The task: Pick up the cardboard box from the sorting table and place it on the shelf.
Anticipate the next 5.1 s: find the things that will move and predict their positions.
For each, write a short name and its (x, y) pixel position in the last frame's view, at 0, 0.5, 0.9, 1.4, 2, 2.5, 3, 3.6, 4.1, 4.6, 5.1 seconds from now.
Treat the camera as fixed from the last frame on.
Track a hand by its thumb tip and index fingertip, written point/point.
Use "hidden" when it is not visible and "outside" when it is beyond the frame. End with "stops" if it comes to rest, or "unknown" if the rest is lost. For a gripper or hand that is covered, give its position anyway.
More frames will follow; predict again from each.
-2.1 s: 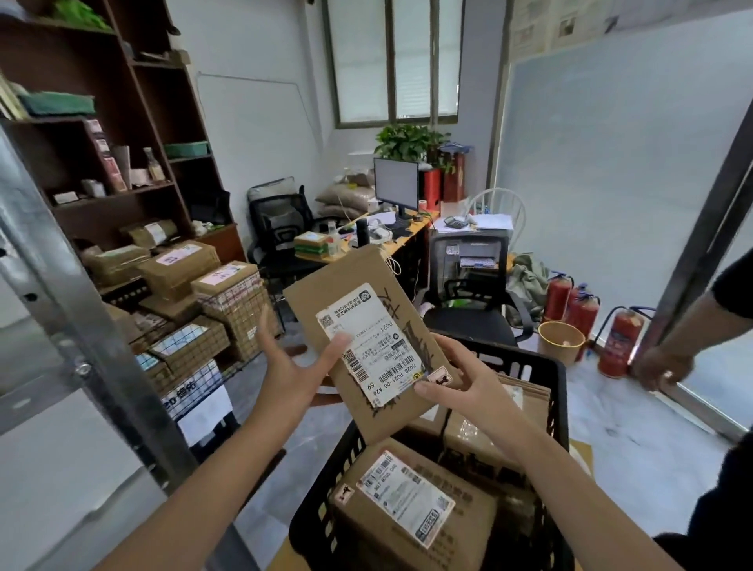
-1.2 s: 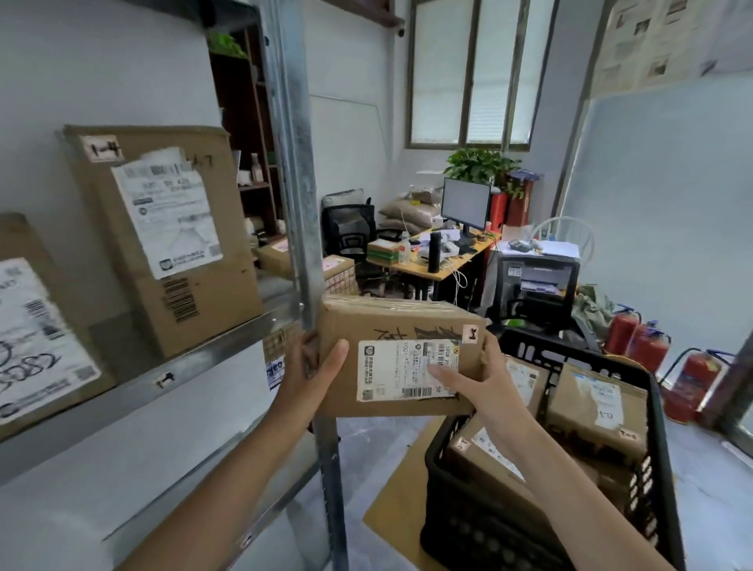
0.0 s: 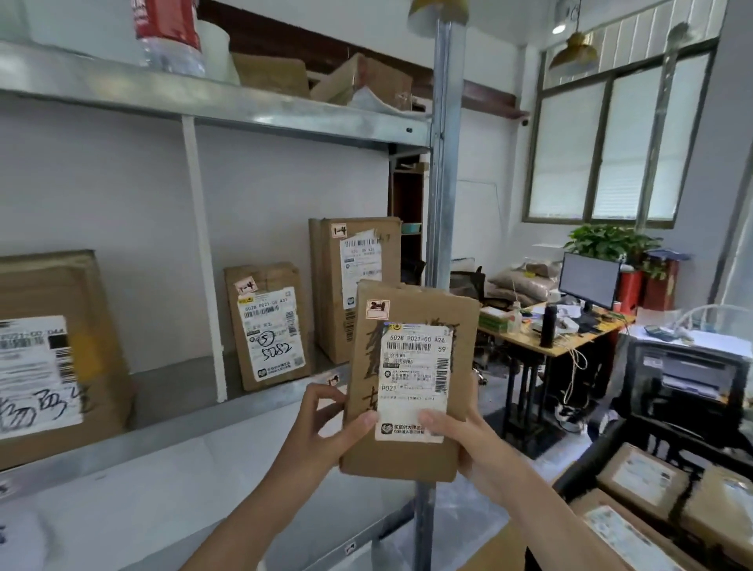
cardboard box with black scribbles, sticker 2-1: (408, 380) (379, 405) (319, 468) outside outside outside hidden hidden hidden hidden hidden
left hand: (376, 413)/(347, 399) (350, 444)/(312, 432) (256, 537)/(228, 525) outside outside unknown
right hand: (413, 427)/(431, 367) (403, 453)/(404, 377) (338, 528)/(325, 452) outside/(124, 567) outside unknown

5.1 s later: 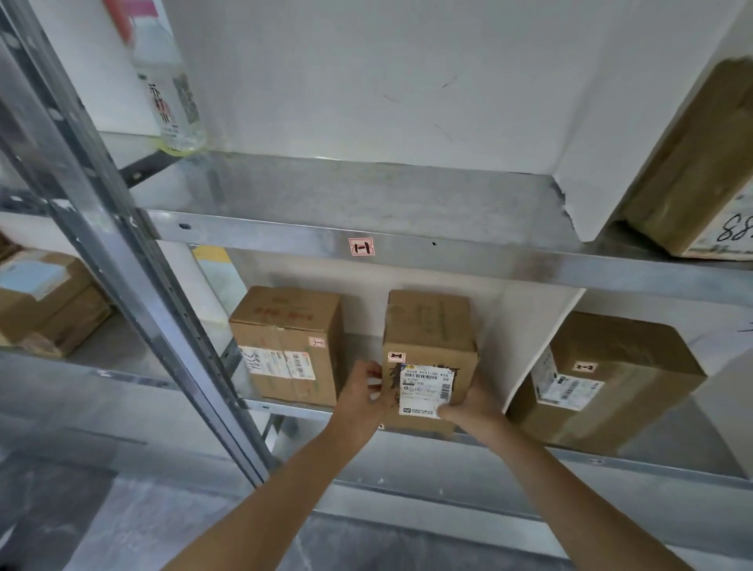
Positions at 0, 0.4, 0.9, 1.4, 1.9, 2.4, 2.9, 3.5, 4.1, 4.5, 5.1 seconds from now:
left hand: (398, 385)/(386, 373) (413, 391)/(399, 378) (495, 425)/(495, 405) outside unknown
right hand: (440, 416)/(444, 373) (446, 410)/(454, 376) (525, 425)/(515, 410) outside unknown

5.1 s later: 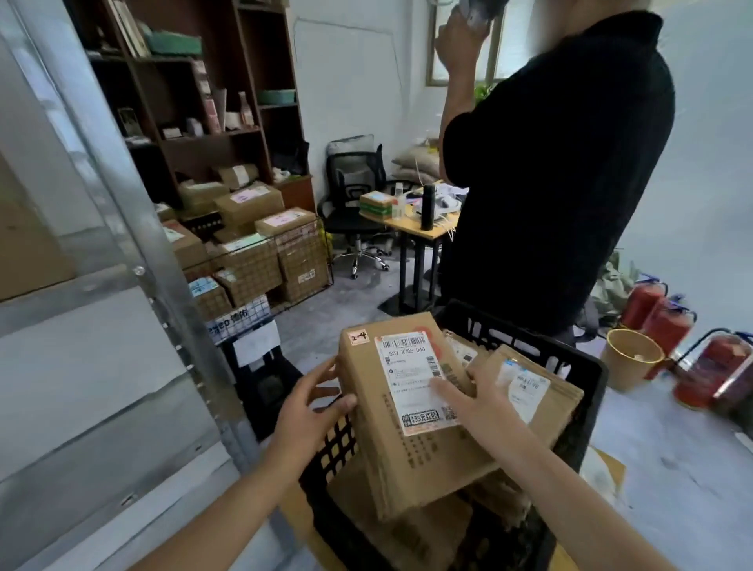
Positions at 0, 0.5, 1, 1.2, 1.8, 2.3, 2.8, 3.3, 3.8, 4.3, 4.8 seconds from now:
cardboard box with red circle, sticker 2-4: (414, 410) (355, 365) (87, 444) (13, 475) (21, 461) (4, 457) outside outside stops
square cardboard box with torn label, sticker 2-2: (529, 394) (529, 394) (529, 394) (529, 394) (529, 394) (529, 394) (529, 394) (529, 394) (529, 394) (529, 394) (506, 404)
left hand: (359, 396)/(341, 357) (308, 365)/(293, 333) (33, 458)/(17, 416) outside outside outside outside (14, 532)/(7, 540) (215, 447)/(221, 428) (378, 436)/(379, 428) (457, 388)/(454, 372)
right hand: (432, 375)/(448, 375) (372, 358)/(381, 338) (119, 475)/(150, 407) (52, 506)/(105, 420) (46, 496)/(86, 421) (53, 488)/(56, 414) (48, 498)/(63, 424) (90, 460)/(107, 427) (266, 426)/(277, 394) (431, 467)/(435, 446) (538, 411)/(571, 392)

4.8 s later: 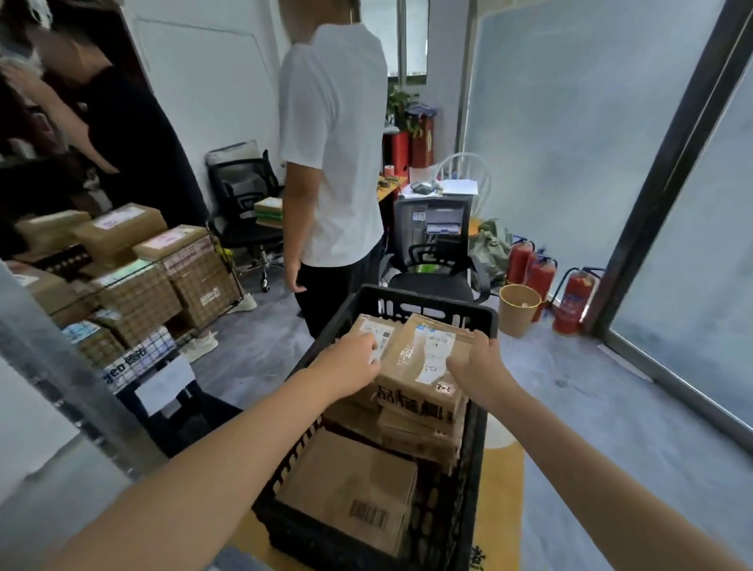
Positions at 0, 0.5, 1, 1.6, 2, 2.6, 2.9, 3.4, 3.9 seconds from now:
square cardboard box with torn label, sticker 2-2: (426, 363) (424, 359) (407, 300) (311, 396) (281, 392) (119, 397) outside hidden hidden
left hand: (380, 358)/(375, 346) (390, 356)/(378, 351) (380, 326)/(368, 328) (292, 363)/(268, 333) (261, 370)/(241, 345) (11, 399)/(41, 390) outside unknown
right hand: (449, 358)/(471, 335) (440, 365)/(453, 352) (420, 332)/(452, 299) (319, 373)/(324, 320) (263, 347)/(247, 301) (157, 418)/(172, 359) outside unknown

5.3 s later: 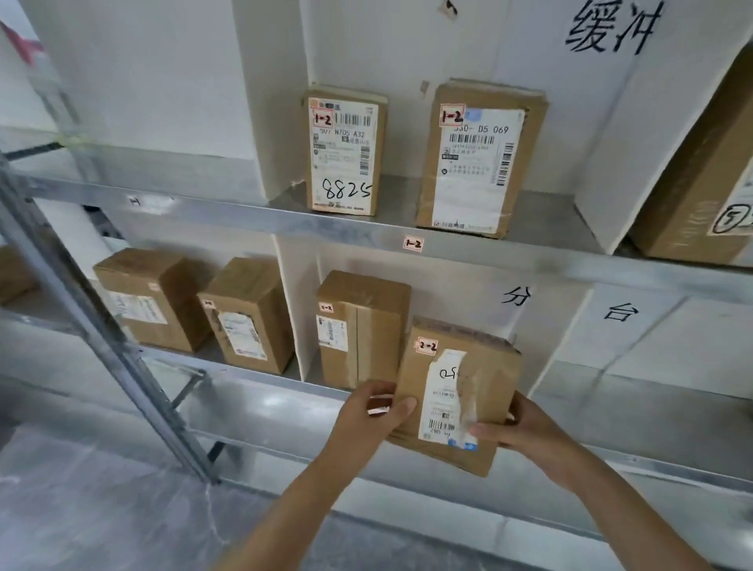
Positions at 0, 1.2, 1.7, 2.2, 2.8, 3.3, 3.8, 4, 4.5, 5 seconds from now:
square cardboard box with torn label, sticker 2-2: (454, 394) (457, 370) (459, 363) stops
left hand: (410, 397)/(399, 385) (414, 399)/(416, 391) (426, 399)/(429, 385) (437, 430)/(432, 415) outside unknown
right hand: (470, 437)/(470, 391) (460, 412)/(478, 372) (462, 399)/(479, 365) (467, 442)/(479, 418) (751, 492)/(750, 454) unknown

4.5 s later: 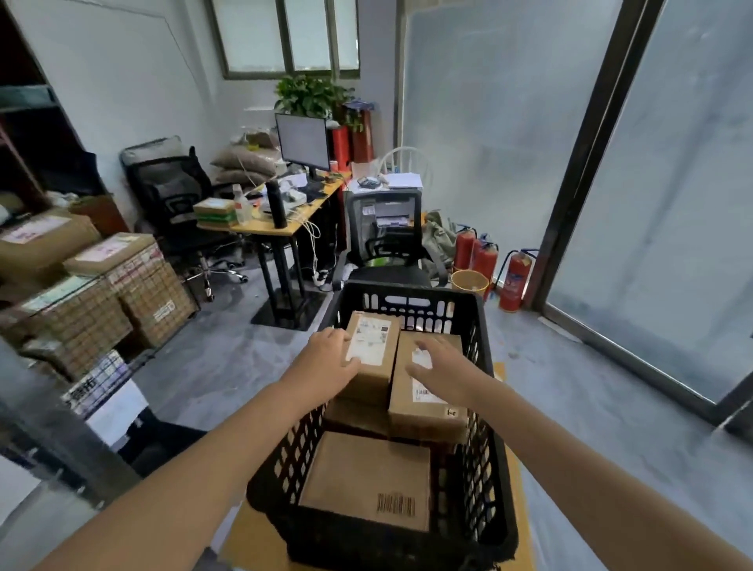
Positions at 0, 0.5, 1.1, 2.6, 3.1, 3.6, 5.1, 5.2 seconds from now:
small cardboard box, sticker 1-1: (369, 347) (370, 341) (368, 309) hidden hidden hidden hidden hidden
left hand: (359, 352)/(350, 330) (364, 354)/(344, 345) (358, 321)/(342, 322) unknown
right hand: (405, 362)/(413, 335) (387, 351)/(396, 340) (377, 314)/(399, 307) unknown

